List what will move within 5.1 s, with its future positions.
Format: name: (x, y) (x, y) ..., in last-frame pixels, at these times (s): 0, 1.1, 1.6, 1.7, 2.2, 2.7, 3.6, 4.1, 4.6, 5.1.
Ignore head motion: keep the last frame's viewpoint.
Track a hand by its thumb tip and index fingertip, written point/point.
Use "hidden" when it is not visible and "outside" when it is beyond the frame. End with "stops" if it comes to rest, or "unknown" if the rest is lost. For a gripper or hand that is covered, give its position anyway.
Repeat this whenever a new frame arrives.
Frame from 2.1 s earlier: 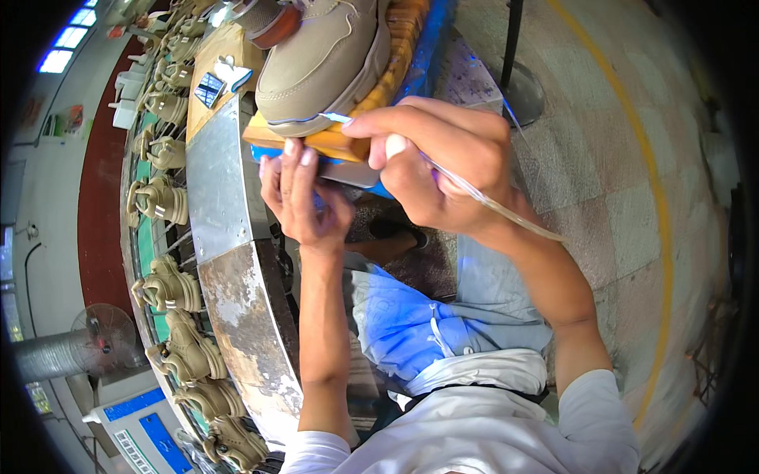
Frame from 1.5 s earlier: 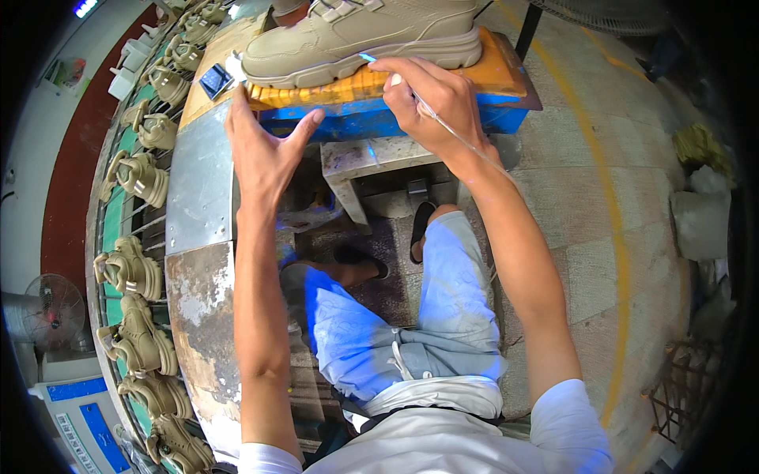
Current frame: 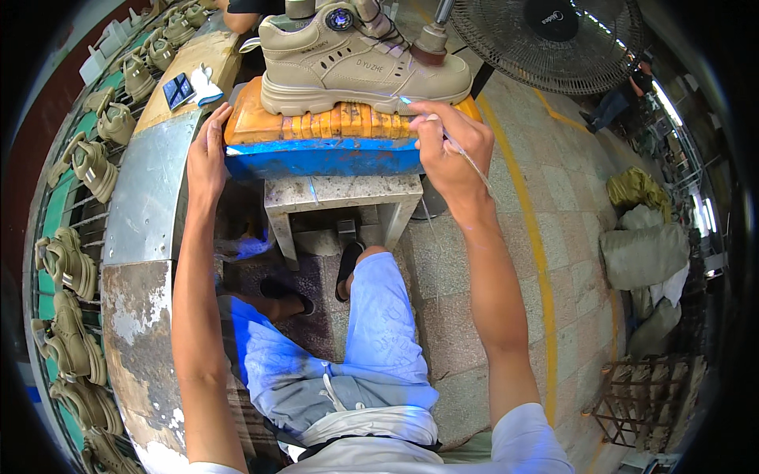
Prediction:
blue marking pen with tube: (427, 118) (387, 111) hidden hidden hidden hidden (319, 114) (322, 134) (279, 182) (214, 267)
orange and blue turntable block: (344, 133) (357, 123) (341, 109) stops
beige shoe upper: (356, 59) (332, 54) (335, 49) (338, 51) (89, 266) (114, 209) (102, 159) stops
beige rubber sole: (356, 102) (307, 93) (320, 90) (323, 91) (277, 81) (363, 77) (190, 162) (52, 195) stops
beige shoe upper: (71, 341) (71, 341) (71, 341) (71, 341) (71, 341) (71, 341) (71, 341) (71, 341) (53, 292) (129, 317)
beige rubber sole: (94, 350) (94, 350) (94, 350) (94, 350) (94, 350) (94, 350) (94, 350) (94, 350) (77, 298) (152, 345)
left hand: (214, 117)/(228, 107) (232, 180)/(224, 158) (286, 7)/(271, 5) (282, 11)/(267, 6) (58, 217)/(62, 210) (152, 219)/(101, 218) (81, 230)/(103, 217) (71, 280)/(59, 281) (76, 283)/(69, 296) (188, 358)/(142, 349)
right hand: (424, 119)/(415, 108) (353, 139)/(354, 119) (335, 120)/(380, 71) (339, 122)/(383, 72) (318, 98)/(346, 68) (407, 107)/(427, 79) (285, 190)/(297, 122) (299, 192)/(300, 151) (271, 242)/(255, 212) (221, 348)/(197, 275)

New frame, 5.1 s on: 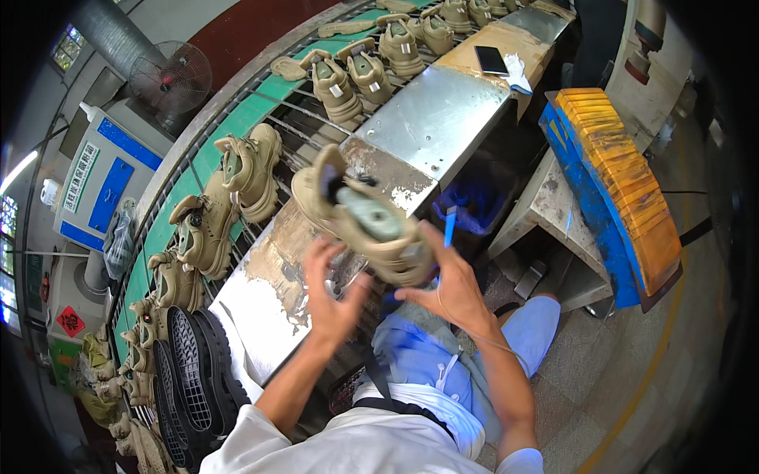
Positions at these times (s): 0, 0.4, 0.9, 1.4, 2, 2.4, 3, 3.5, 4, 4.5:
blue marking pen with tube: (449, 230) (619, 254) (698, 225) (674, 261) (647, 292) (631, 307) (654, 333) (660, 335) (644, 325) (613, 241)
orange and blue turntable block: (611, 190) (611, 190) (611, 190) (611, 190) (611, 190) (615, 220) (609, 234) (606, 229) (597, 245) (607, 214)
beige shoe upper: (362, 216) (517, 203) (652, 149) (647, 143) (642, 140) (638, 171) (659, 229) (656, 227) (644, 218) (624, 167)
beige rubber sole: (356, 249) (523, 237) (631, 170) (625, 169) (623, 166) (637, 207) (624, 232) (621, 232) (639, 262) (638, 217)
left hand: (365, 276)/(329, 240) (393, 104)/(425, 107) (598, 66)/(603, 80) (580, 126)/(592, 80) (573, 100)/(578, 75) (588, 180)/(576, 127) (615, 332)/(636, 302) (605, 332)/(629, 304) (568, 278)/(599, 264) (520, 181)/(536, 157)
right hand: (402, 291)/(430, 225) (534, 287)/(579, 235) (656, 219)/(681, 203) (672, 211)/(679, 193) (668, 204)/(676, 187) (636, 312)/(635, 297) (660, 338)/(660, 306) (661, 324)/(662, 312) (650, 326)/(646, 302) (615, 237)/(611, 220)

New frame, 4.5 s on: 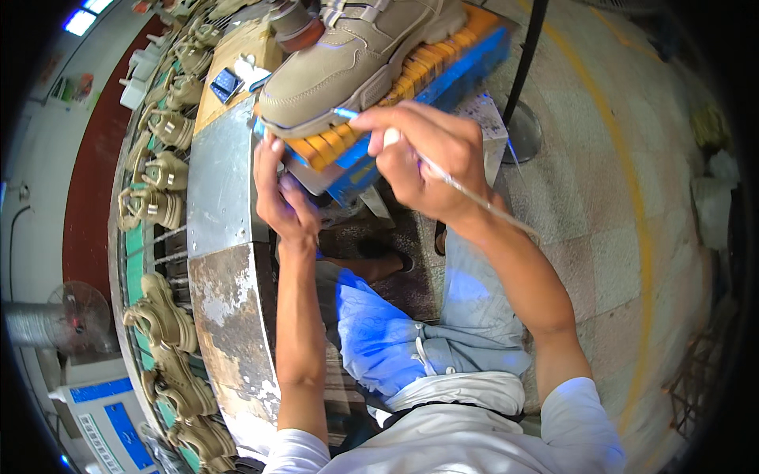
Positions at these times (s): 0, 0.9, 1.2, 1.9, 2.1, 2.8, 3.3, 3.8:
blue marking pen with tube: (389, 134) (477, 82) (439, 84) (460, 59) (474, 51) (563, 98) (480, 72) (462, 3)
orange and blue turntable block: (397, 101) (389, 98) (399, 109) (408, 90) (401, 88) (412, 95) (388, 93) (373, 105)
beige shoe upper: (350, 53) (378, 17) (371, 20) (385, 11) (387, 11) (407, 25) (360, 24) (359, 17)
beige rubber sole: (374, 89) (376, 60) (378, 84) (391, 53) (393, 53) (407, 67) (376, 67) (371, 68)
left hand: (283, 174)/(276, 141) (298, 85)/(253, 63) (337, 168)/(332, 144) (262, 131)/(271, 110) (257, 125)/(271, 104) (264, 78)/(275, 71) (318, 185)/(309, 164) outside
right hand: (384, 129)/(365, 120) (479, 91)/(461, 70) (442, 89)/(412, 79) (457, 63)/(441, 49) (474, 54)/(458, 43) (565, 100)/(547, 84) (459, 102)/(437, 72) (411, 83)/(436, 27)

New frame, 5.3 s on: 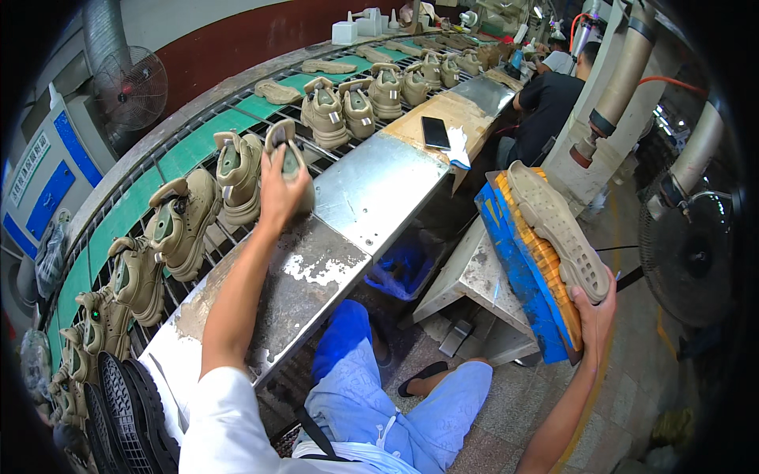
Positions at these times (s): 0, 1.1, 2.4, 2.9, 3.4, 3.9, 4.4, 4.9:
blue marking pen with tube: (618, 276) (522, 252) (381, 304) hidden hidden hidden hidden hidden
beige shoe upper: (287, 172) (295, 130) stops
beige rubber sole: (557, 229) (223, 109) (223, 109) (223, 109) (223, 109) hidden hidden hidden
beige shoe upper: (185, 220) (185, 220) (271, 298) (579, 209) (581, 219) (590, 221) (586, 224) (580, 220)
beige rubber sole: (202, 245) hidden (275, 337) (568, 237) (573, 243) (581, 247) (580, 247) (576, 243)
left hand: (305, 171)/(280, 144) (178, 135)/(178, 138) (180, 293)/(198, 283) (523, 121)/(525, 138) (529, 219)/(538, 163) (553, 231)/(558, 177) (553, 226)/(556, 182) (523, 207)/(540, 164)
right hand: (576, 289)/(599, 264) (485, 290)/(496, 251) (327, 360)/(356, 302) (574, 283)/(602, 268) (590, 275)/(607, 256) (588, 277)/(608, 251) (587, 279)/(607, 252) (609, 267)/(609, 253)

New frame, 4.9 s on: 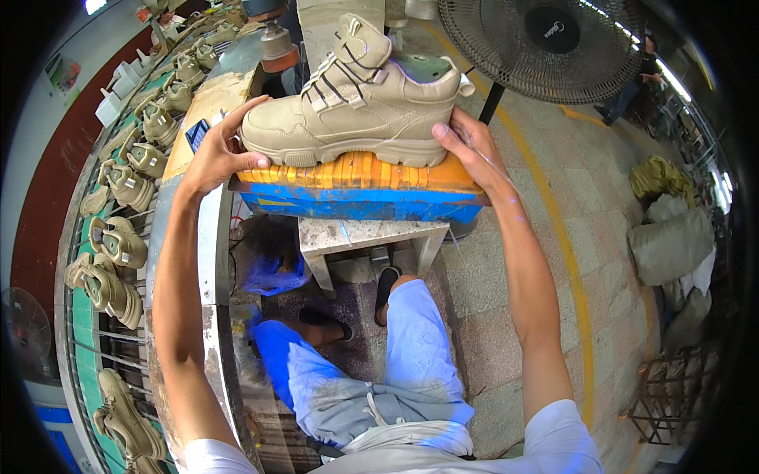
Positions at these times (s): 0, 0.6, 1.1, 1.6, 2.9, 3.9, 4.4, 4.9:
blue marking pen with tube: hidden hidden (454, 230) (476, 264) hidden (479, 309) (469, 313) (411, 322)
orange and blue turntable block: (362, 187) (362, 187) (348, 221) (374, 216) (351, 198) (382, 234) (376, 219) (350, 252)
beige shoe upper: (353, 109) (350, 112) (354, 173) (380, 169) (338, 117) (380, 198) (399, 189) (335, 184)
beige rubber sole: (350, 150) (348, 153) (361, 225) (378, 217) (339, 161) (377, 249) (388, 235) (343, 250)
left hand: (270, 166)/(266, 98) (271, 174)/(265, 112) (349, 258)/(321, 222) (392, 286)/(401, 251) (265, 178)/(259, 113) (395, 308)/(398, 280) (428, 312)/(434, 276) (321, 305)/(330, 278)
right hand: (429, 130)/(428, 107) (432, 136)/(437, 108) (474, 229)/(461, 215) (501, 275)/(464, 232) (419, 133)/(422, 107) (498, 331)/(470, 299) (477, 308)/(446, 285) (423, 323)/(389, 299)

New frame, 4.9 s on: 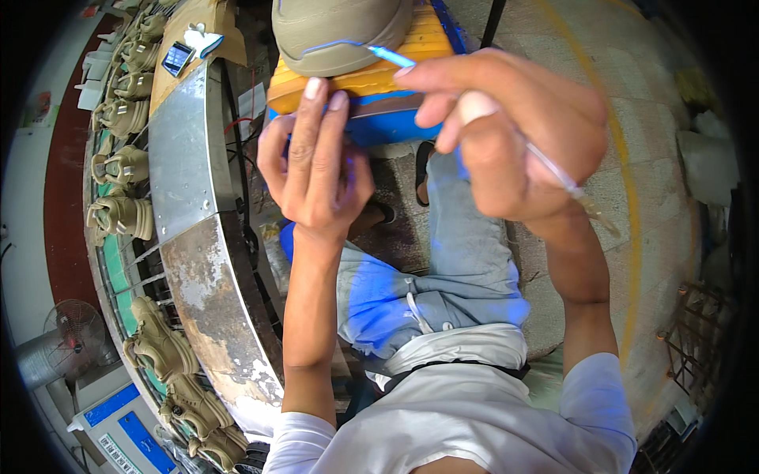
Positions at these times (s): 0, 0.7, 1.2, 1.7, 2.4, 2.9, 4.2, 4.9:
blue marking pen with tube: (457, 95) (336, 3) (435, 9) (348, 18) outside outside outside outside
orange and blue turntable block: (368, 83) (353, 32) (355, 40) (351, 43) (361, 34) (363, 41) (345, 32) (345, 32)
beige shoe upper: (338, 24) outside outside outside outside outside outside (165, 257)
beige rubber sole: (350, 60) outside outside outside outside (356, 2) (315, 2) outside
left hand: (335, 141)/(337, 93) (259, 59)/(199, 56) (266, 36)/(224, 16) (253, 108)/(240, 91) (236, 69)/(224, 71) (217, 55)/(227, 51) outside (123, 269)/(119, 261)
right hand: (476, 87)/(414, 69) (336, 1)/outside (441, 12)/(412, 1) (352, 17)/(325, 12) outside outside (358, 18)/outside (359, 19)/outside

